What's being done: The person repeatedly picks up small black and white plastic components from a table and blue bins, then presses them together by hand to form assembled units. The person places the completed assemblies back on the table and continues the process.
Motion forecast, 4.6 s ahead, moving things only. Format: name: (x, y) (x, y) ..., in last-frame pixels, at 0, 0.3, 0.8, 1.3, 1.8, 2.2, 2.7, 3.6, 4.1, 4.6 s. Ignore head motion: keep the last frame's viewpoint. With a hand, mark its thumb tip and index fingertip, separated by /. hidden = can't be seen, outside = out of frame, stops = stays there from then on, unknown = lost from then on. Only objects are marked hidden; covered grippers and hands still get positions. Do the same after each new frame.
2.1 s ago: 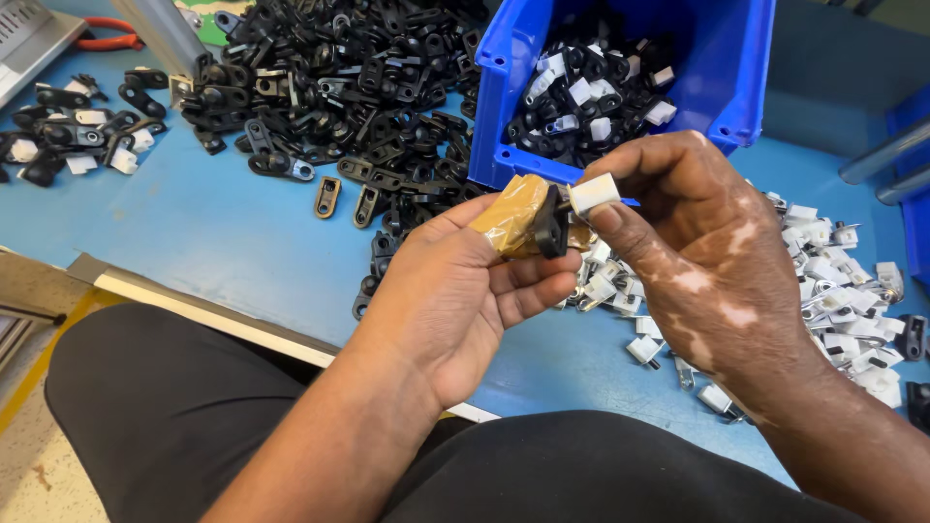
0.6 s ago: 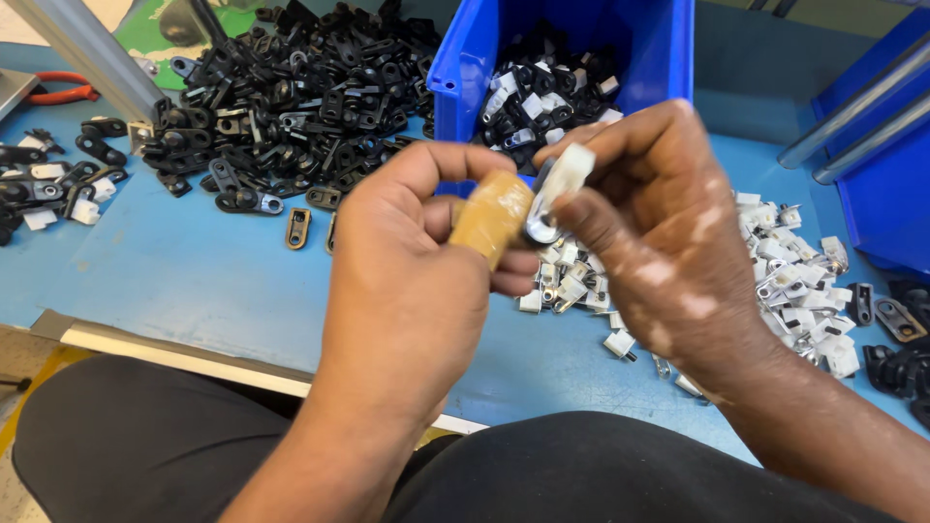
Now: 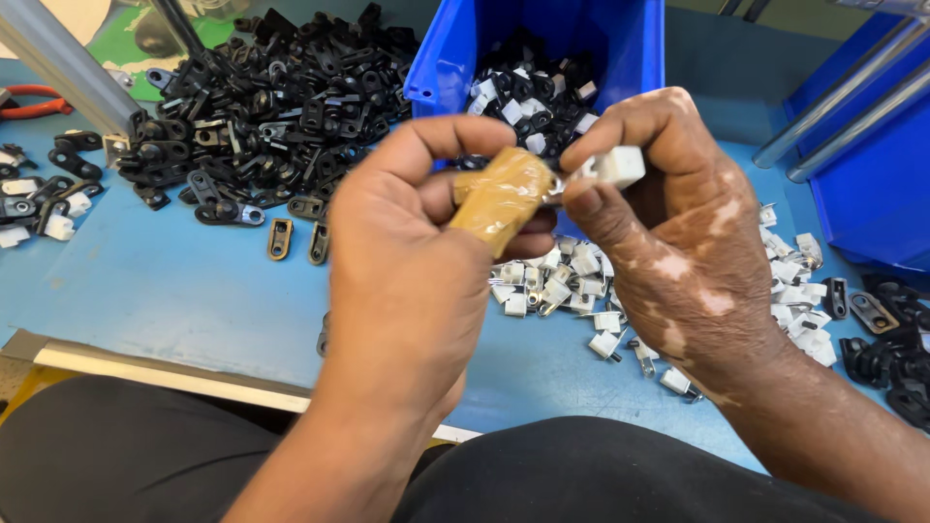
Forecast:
black oval plastic base: (549, 189) (551, 178) (554, 160) hidden hidden hidden hidden hidden hidden hidden
white connector with metal tab: (606, 170) (592, 176) (560, 201) hidden hidden hidden hidden hidden hidden hidden
black oval plastic base: hidden hidden hidden hidden hidden (455, 222) (510, 194) (532, 214) (496, 189) (496, 194)
white connector with metal tab: hidden hidden hidden hidden hidden (523, 247) (542, 186) (529, 166) (518, 168) (531, 157)
left hand: (535, 156)/(513, 124) (529, 150)/(504, 114) (512, 199)/(504, 159) (527, 289)/(520, 228) (445, 260)/(461, 235) (417, 232)/(431, 214) (458, 201)/(491, 209) (481, 247)/(491, 163) (483, 208)/(474, 153) (467, 188)/(459, 149)
right hand: (566, 197)/(579, 167) (543, 178)/(560, 156) (545, 240)/(584, 177) (540, 316)/(543, 265) (513, 288)/(506, 255) (505, 268)/(507, 244) (525, 206)/(531, 164) (526, 180)/(523, 144) (512, 219)/(538, 148) (521, 185)/(555, 128)

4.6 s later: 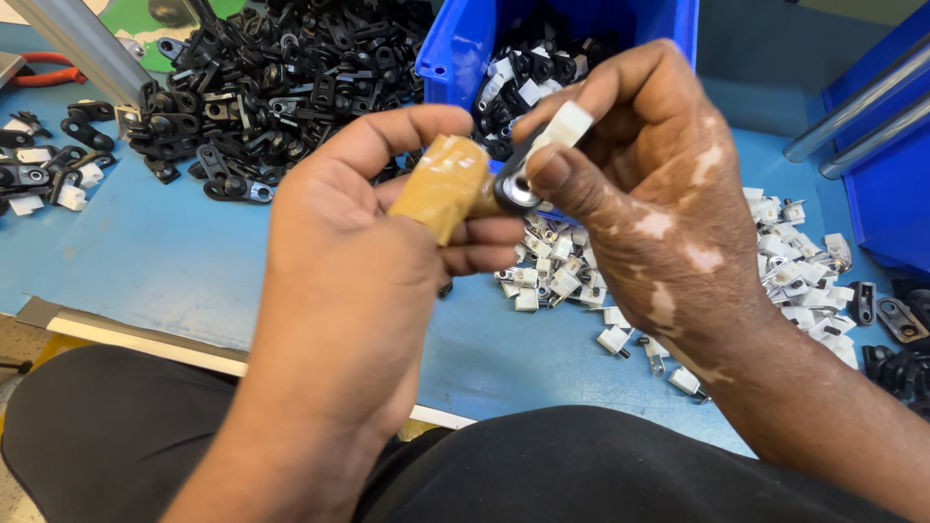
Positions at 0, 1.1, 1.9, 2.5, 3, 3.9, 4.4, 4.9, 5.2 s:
black oval plastic base: (516, 177) (541, 139) (560, 170) hidden hidden hidden hidden hidden hidden
white connector with metal tab: (557, 138) (550, 189) (573, 172) hidden hidden hidden hidden hidden hidden
black oval plastic base: hidden hidden hidden (435, 211) (502, 240) (485, 206) (492, 204) (522, 169) (520, 204)
white connector with metal tab: hidden hidden hidden (534, 247) (526, 189) (529, 178) (535, 202) (549, 148) (533, 164)
left hand: (485, 170)/(478, 128) (488, 185)/(479, 130) (415, 274)/(422, 249) (447, 236)/(434, 211) (467, 208)/(492, 206) (457, 214)/(485, 205) (474, 224)/(500, 216) (513, 217)/(506, 148) (493, 194)/(491, 122)
right hand: (545, 168)/(583, 107) (516, 232)/(557, 148) (584, 243)/(588, 173) (529, 272)/(517, 256) (542, 189)/(531, 169) (537, 206)/(535, 154) (548, 218)/(534, 171) (540, 170)/(535, 142) (530, 191)/(540, 120)

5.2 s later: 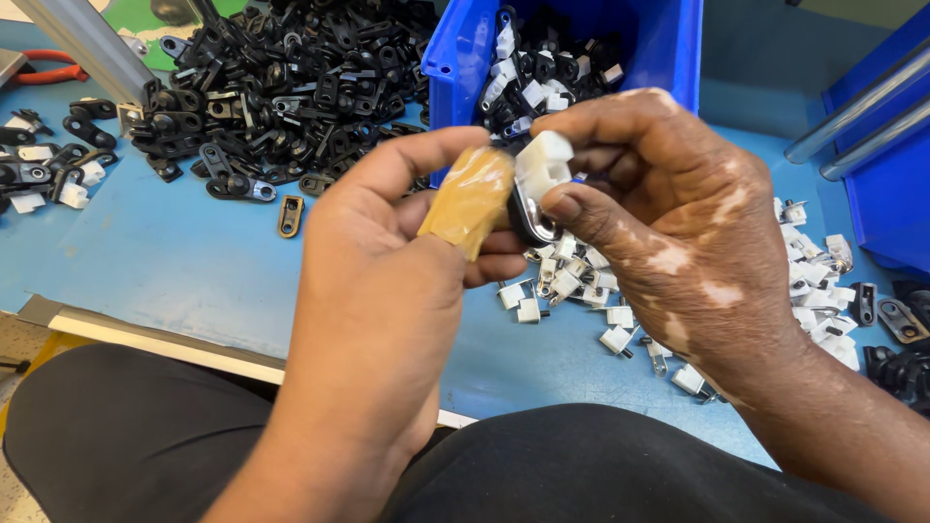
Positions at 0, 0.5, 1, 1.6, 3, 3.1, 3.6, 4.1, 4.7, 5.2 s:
black oval plastic base: (525, 208) (541, 218) (542, 185) hidden (529, 81) hidden hidden hidden hidden hidden
white connector with metal tab: (542, 170) (566, 174) (593, 162) (586, 132) hidden hidden hidden hidden hidden hidden
black oval plastic base: hidden hidden hidden hidden hidden hidden (427, 256) (466, 205) (482, 172) (499, 199)
white connector with metal tab: hidden hidden hidden hidden hidden hidden (501, 253) (504, 198) (507, 167) (523, 161)
left hand: (502, 200)/(500, 128) (521, 197)/(511, 173) (484, 198)/(476, 153) (501, 151)/(480, 106) (436, 302)/(428, 276) (423, 320)/(422, 294) (402, 260)/(405, 222) (439, 240)/(478, 219) (466, 208)/(459, 139) (473, 198)/(438, 158)
right hand: (539, 198)/(549, 126) (546, 189)/(583, 132) (547, 186)/(576, 149) (550, 169)/(557, 139) (585, 236)/(578, 187) (549, 308)/(542, 275) (498, 262)/(493, 249) (512, 218)/(504, 178) (506, 205)/(507, 134) (516, 190)/(548, 131)

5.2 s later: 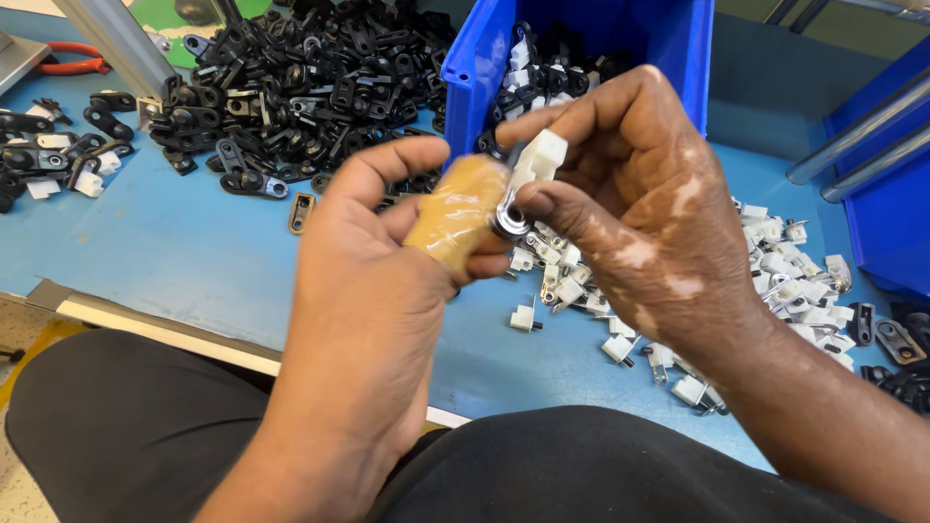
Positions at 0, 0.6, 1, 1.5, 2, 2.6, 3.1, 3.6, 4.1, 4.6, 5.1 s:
black oval plastic base: (510, 203) (522, 179) (520, 155) (522, 184) (578, 163) (568, 114) hidden hidden hidden hidden hidden
white connector with metal tab: (535, 167) (571, 149) (588, 137) (552, 197) (571, 206) (585, 114) hidden hidden hidden hidden hidden
black oval plastic base: hidden hidden hidden hidden hidden hidden hidden (509, 245) (496, 249) (499, 233) (511, 225)
white connector with metal tab: (523, 317) (523, 317) (523, 317) (523, 317) (523, 317) (523, 317) (530, 310) (567, 209) (535, 221) (529, 223) (527, 189)
left hand: (484, 202)/(450, 162) (478, 196)/(449, 138) (492, 146)/(471, 81) (521, 119)/(489, 80) (541, 167)/(533, 117) (400, 241)/(392, 212) (464, 276)/(442, 265) (481, 226)/(501, 221) (473, 220)/(497, 226) (470, 244)/(492, 235) (480, 222)/(470, 141)
right hand: (527, 194)/(559, 138) (545, 172)/(587, 109) (551, 167)/(561, 147) (551, 227)/(573, 173) (522, 275)/(604, 180) (597, 163)/(600, 128) (520, 308)/(517, 311) (530, 232)/(540, 189) (534, 239)/(511, 182) (543, 226)/(531, 195) (529, 226)/(532, 154)

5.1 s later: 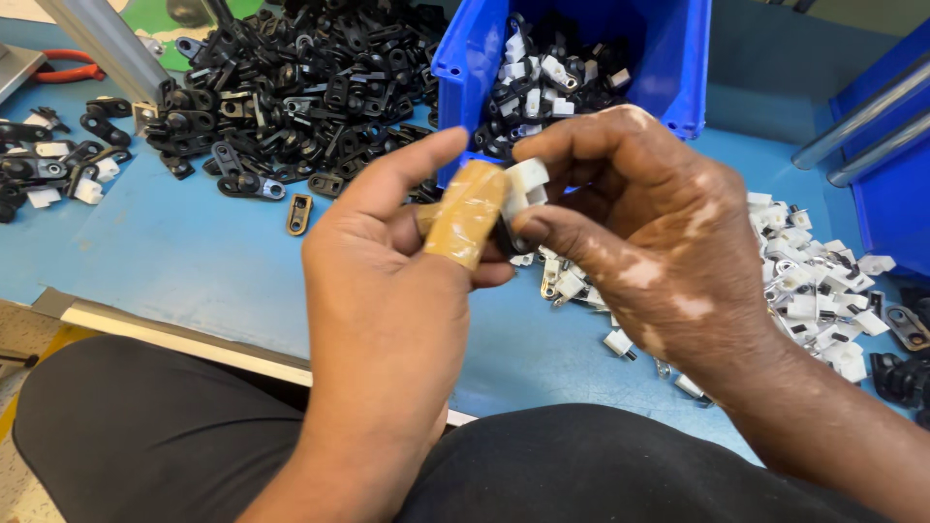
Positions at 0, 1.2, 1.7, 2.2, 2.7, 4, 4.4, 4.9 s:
black oval plastic base: (509, 225) (557, 174) (535, 154) (534, 186) (557, 191) hidden hidden hidden
white connector with metal tab: (525, 187) (617, 172) (615, 145) (553, 214) (578, 209) hidden hidden hidden
black oval plastic base: hidden hidden hidden hidden hidden (466, 299) (489, 235) (515, 214)
white connector with metal tab: hidden hidden hidden hidden hidden (509, 278) (534, 224) (533, 200)
left hand: (476, 222)/(466, 139) (528, 186)/(504, 132) (501, 163)/(486, 118) (512, 197)/(496, 145) (507, 189)/(496, 154) (456, 296)/(471, 257) (470, 284)/(493, 255) (508, 255)/(524, 177)
right hand: (526, 227)/(528, 152) (560, 193)/(590, 137) (559, 164)/(561, 147) (537, 260)/(572, 193) (548, 265)/(598, 190) (511, 285)/(519, 266) (540, 248)/(538, 213) (532, 220)/(529, 208)

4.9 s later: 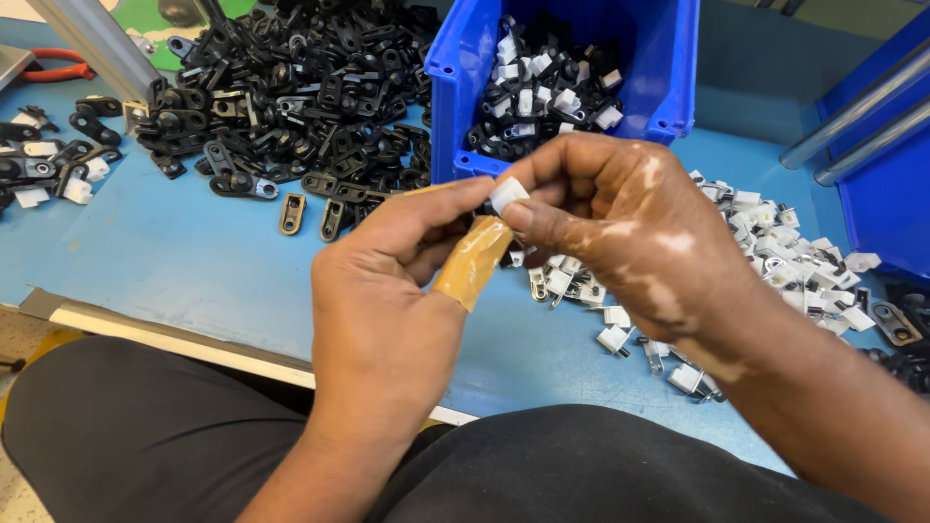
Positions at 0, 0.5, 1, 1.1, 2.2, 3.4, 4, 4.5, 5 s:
black oval plastic base: (490, 211) (494, 204) (502, 232) (505, 223) (455, 210) (175, 132) (64, 126) (134, 166) (103, 160)
white connector with metal tab: (509, 196) (522, 184) (526, 200) (539, 192) (449, 237) (141, 149) (67, 134) (138, 176) (103, 170)
left hand: (483, 253)/(496, 174) (452, 196)/(467, 184) (478, 236)/(470, 213) (466, 229)/(465, 201) (415, 200)/(430, 170) (171, 186)/(209, 183) (35, 152)/(51, 170) (136, 179)/(158, 186) (239, 202)/(231, 177)
right hand: (508, 217)/(506, 204) (512, 232)/(531, 157) (515, 244)/(553, 182) (542, 233)/(573, 184) (417, 277)/(489, 218) (117, 189)/(192, 148) (62, 155)/(107, 127) (99, 198)/(142, 162) (414, 223)/(435, 207)

